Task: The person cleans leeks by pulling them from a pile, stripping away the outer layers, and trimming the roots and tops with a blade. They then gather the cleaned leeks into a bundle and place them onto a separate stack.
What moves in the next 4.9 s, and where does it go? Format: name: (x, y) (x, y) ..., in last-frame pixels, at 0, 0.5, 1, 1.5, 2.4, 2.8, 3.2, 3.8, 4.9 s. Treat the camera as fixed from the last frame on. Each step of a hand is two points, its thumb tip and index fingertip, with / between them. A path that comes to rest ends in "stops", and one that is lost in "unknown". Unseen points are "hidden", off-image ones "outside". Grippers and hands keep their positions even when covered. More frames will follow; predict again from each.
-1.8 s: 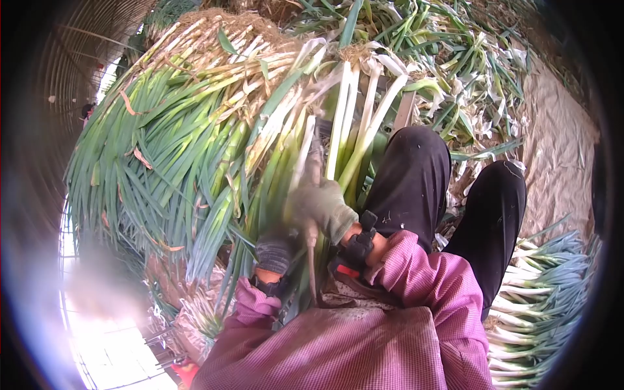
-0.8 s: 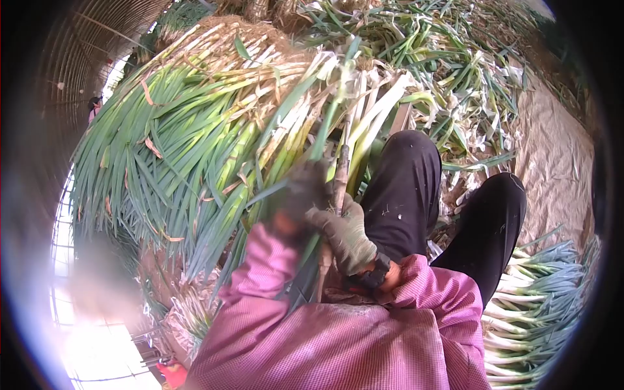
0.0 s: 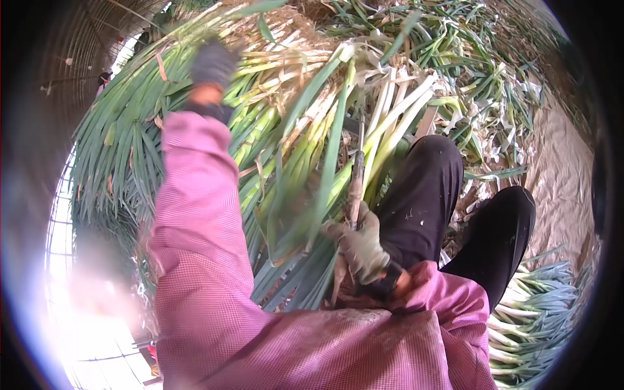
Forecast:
long slim peeling tool: (355, 193) (332, 194) (324, 204) (334, 197) (331, 186) (330, 172) (329, 163) (329, 163) (332, 174)
leek with yellowish stalk: hidden hidden hidden (319, 130) (312, 164) (318, 170) (314, 169) (315, 173) (308, 180)
left hand: (228, 47)/(209, 48) (294, 140)/(285, 137) (289, 148)/(283, 138) (314, 153)/(308, 143) (306, 195)/(301, 173) (302, 215)/(299, 196) (308, 208)/(309, 201) (306, 211)/(303, 203) (300, 212)/(294, 203)
right hand: (328, 224)/(335, 203) (311, 212)/(313, 204) (307, 229)/(308, 223) (312, 219)/(314, 213) (308, 211)/(312, 205) (308, 186)/(312, 183) (311, 174)/(311, 177) (313, 173)/(310, 175) (310, 187)/(315, 176)

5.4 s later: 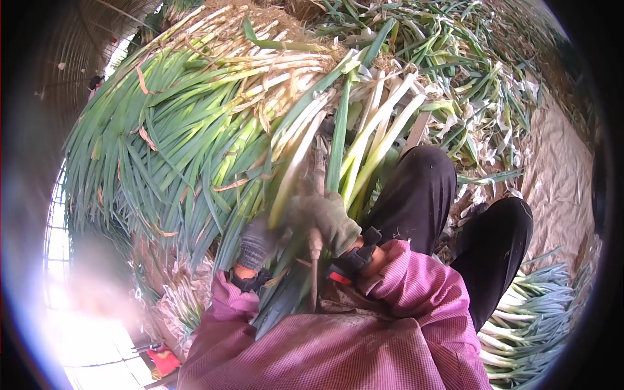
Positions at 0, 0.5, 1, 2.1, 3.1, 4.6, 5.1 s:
long slim peeling tool: (318, 183) (373, 189) (281, 238) (302, 234) (299, 224) (358, 206) (303, 219)
leek with yellowish stalk: (287, 185) (351, 144) (316, 152) stops
thick leek: hidden hidden (282, 172) (289, 179) (287, 200) (343, 185) (350, 161)
left hand: (284, 229)/(276, 216) (341, 166)/(337, 165) (274, 203)/(266, 194) (278, 218)/(273, 207) (274, 246)/(271, 235) (314, 249)/(321, 244) (287, 218)/(280, 207)
right hand: (300, 201)/(301, 199) (340, 198)/(338, 192) (264, 258)/(273, 249) (281, 255)/(284, 246) (276, 242)/(285, 239) (325, 231)/(324, 212) (279, 249)/(283, 239)

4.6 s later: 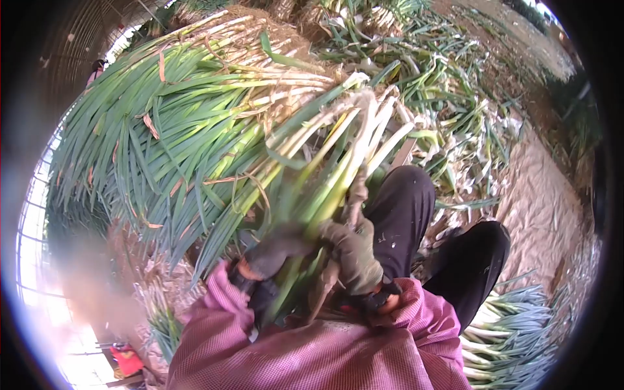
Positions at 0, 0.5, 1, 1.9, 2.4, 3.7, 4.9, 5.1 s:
long slim peeling tool: (355, 203) (302, 214) (265, 240) (298, 232) (296, 218) (326, 157) (330, 196) (322, 205)
thin leek: hidden hidden hidden hidden hidden (317, 152) (321, 158) (302, 195)
left hand: (310, 243)/(315, 241) (279, 219)/(274, 208) (261, 209)/(257, 199) (276, 183)/(272, 185) (267, 174)/(257, 167) (303, 201)/(305, 192) (314, 186)/(315, 181) (271, 200)/(265, 191)
right hand: (326, 222)/(325, 207) (278, 240)/(281, 232) (250, 261)/(257, 257) (275, 250)/(283, 244) (273, 236)/(278, 229) (306, 157)/(308, 168) (305, 214)/(307, 209) (295, 228)/(300, 216)

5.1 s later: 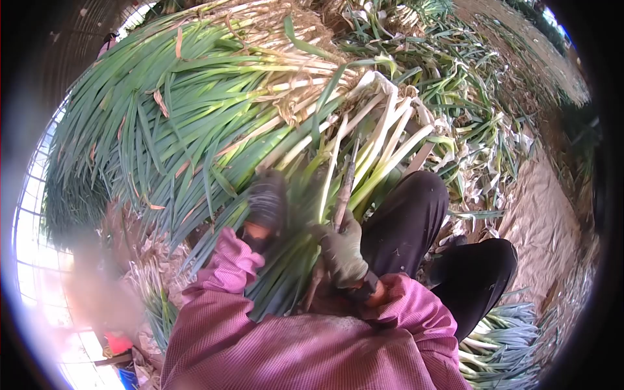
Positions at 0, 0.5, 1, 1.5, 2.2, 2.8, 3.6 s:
long slim peeling tool: (341, 203) (275, 234) (274, 242) (292, 251) (319, 190) (321, 196) (350, 220)
thin leek: (328, 180) (328, 180) (328, 180) (328, 180) hidden hidden (319, 220)
thick leek: (286, 161) (286, 161) (289, 181) (336, 227) (344, 205) (327, 210) (318, 266)
left hand: (283, 191)/(278, 181) (256, 200)/(244, 189) (269, 193)/(263, 189) (295, 203)/(294, 199) (290, 257)/(280, 232) (285, 265)/(274, 239) (280, 292)/(275, 270)
right hand: (311, 225)/(316, 212) (256, 260)/(263, 253) (258, 270)/(268, 261) (273, 276)/(280, 278) (295, 207)/(300, 210) (301, 214)/(307, 214) (332, 252)/(336, 235)

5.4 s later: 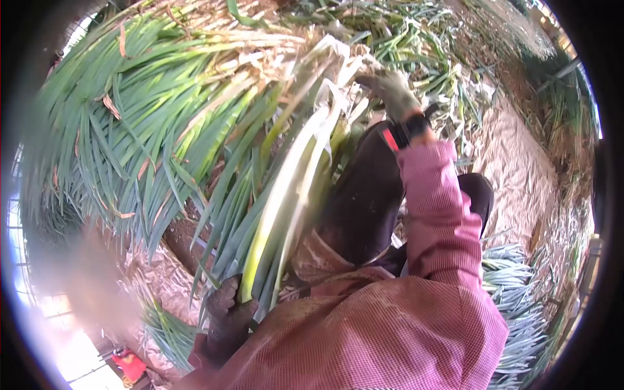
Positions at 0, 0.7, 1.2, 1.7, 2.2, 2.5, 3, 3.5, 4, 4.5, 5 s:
bundle of peeled leeks: (317, 136) (317, 136) (317, 136) (317, 136) (317, 136) (317, 136) (317, 136) (319, 130) (372, 173) (366, 177) (354, 187)
thin leek: (303, 200) (420, 171) (444, 200) (364, 191) (48, 181) hidden hidden hidden hidden hidden hidden
thick leek: (271, 210) (379, 184) (364, 128) (364, 128) hidden hidden hidden hidden hidden hidden hidden
left hand: (253, 303)/(249, 284) (298, 291)/(299, 265) (381, 171)/(375, 147) (390, 194)/(387, 216) (58, 199)/(63, 199) unknown
right hand: (362, 89)/(358, 85) (515, 32)/(513, 35) (516, 103)/(509, 100) (478, 126)/(479, 126) (484, 126)/(487, 128) (461, 127)/(464, 129) (376, 128)/(379, 126) (327, 128)/(325, 127) (394, 199)/(382, 198) (424, 126)/(438, 90) (438, 109)/(448, 113)

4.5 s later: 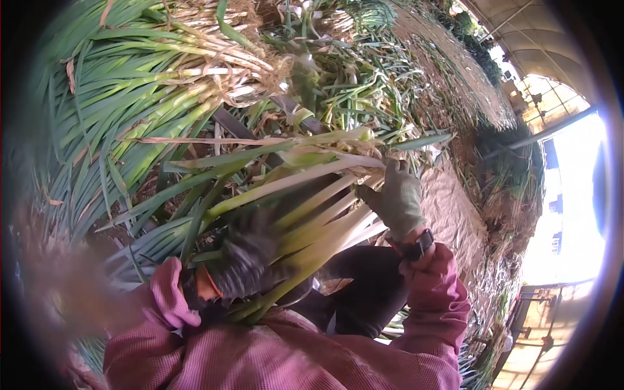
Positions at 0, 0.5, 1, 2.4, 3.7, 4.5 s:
bundle of peeled leeks: (297, 229) (284, 234) (291, 243) (317, 231) (331, 225) (315, 220)
left hand: (289, 261)/(271, 219) (261, 217)/(246, 200) (284, 266)/(264, 233) (291, 272)/(278, 228) (291, 270)/(290, 223) (282, 276)/(276, 224)
right hand: (365, 189)/(389, 157) (384, 175)/(393, 179) (344, 190)/(345, 153) (457, 157)/(461, 150) (412, 209)/(413, 204) (390, 214)/(398, 203)

